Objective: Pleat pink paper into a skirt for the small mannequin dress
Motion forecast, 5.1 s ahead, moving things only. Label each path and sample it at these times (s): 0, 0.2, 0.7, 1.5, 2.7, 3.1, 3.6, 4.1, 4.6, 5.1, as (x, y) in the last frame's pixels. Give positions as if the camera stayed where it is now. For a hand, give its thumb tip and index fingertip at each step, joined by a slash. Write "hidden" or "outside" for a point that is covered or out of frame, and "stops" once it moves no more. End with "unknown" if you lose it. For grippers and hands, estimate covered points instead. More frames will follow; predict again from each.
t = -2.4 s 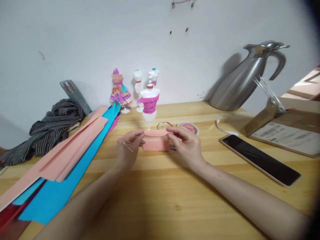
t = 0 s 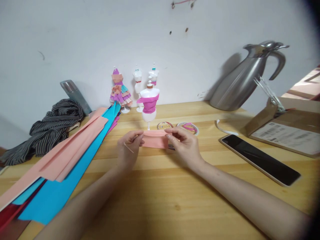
wooden toothpick: (129, 147) (130, 148) (128, 148) (127, 148) (127, 147) (126, 147) (123, 149) (126, 155) (125, 153) (125, 151)
left hand: (142, 135)/(144, 133) (142, 135)/(144, 133) (143, 135)/(144, 134) (144, 136)/(145, 135) (145, 139)/(144, 135) (147, 140)/(144, 136) (143, 137)/(142, 132) (140, 136)/(144, 135) stops
right hand: (168, 134)/(165, 132) (168, 134)/(165, 135) (168, 135)/(167, 135) (167, 136)/(168, 137) (162, 138)/(163, 139) (162, 137)/(165, 139) (167, 134)/(167, 133) (170, 132)/(167, 130) (170, 133)/(165, 131) (169, 134)/(166, 136)

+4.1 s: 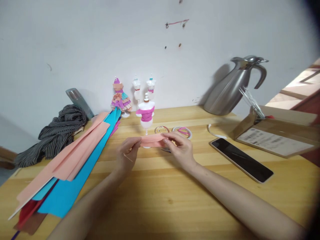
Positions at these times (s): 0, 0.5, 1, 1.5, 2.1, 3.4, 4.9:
wooden toothpick: (128, 158) (127, 157) (127, 155) (125, 152) (125, 153) (130, 153) (129, 152)
right hand: (165, 138)/(162, 136) (165, 139)/(161, 138) (164, 139)/(162, 141) (162, 141)/(161, 141) (162, 142)/(161, 143) (161, 142)/(160, 144) (160, 143)/(160, 141)

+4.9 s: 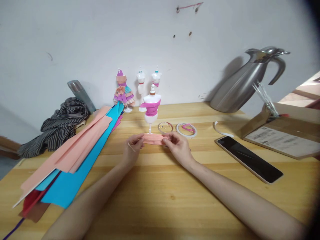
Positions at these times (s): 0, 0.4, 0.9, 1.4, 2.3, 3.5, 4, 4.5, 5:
left hand: (145, 139)/(145, 135) (145, 138)/(145, 136) (146, 139)/(145, 136) (145, 138)/(145, 137) (143, 140)/(145, 140) (144, 138)/(144, 138) (145, 140)/(145, 139) stops

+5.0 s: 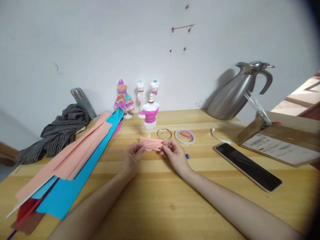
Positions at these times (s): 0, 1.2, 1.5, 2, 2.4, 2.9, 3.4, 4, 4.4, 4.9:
wooden toothpick: (133, 157) (132, 157) (133, 157) (140, 160) (139, 162) (137, 159) (133, 155) (129, 153) stops
left hand: (144, 148)/(145, 147) (142, 148)/(145, 150) (142, 148)/(145, 144) (141, 152)/(145, 154) (146, 149)/(145, 154) (143, 150)/(143, 153) (142, 145)/(144, 145) stops

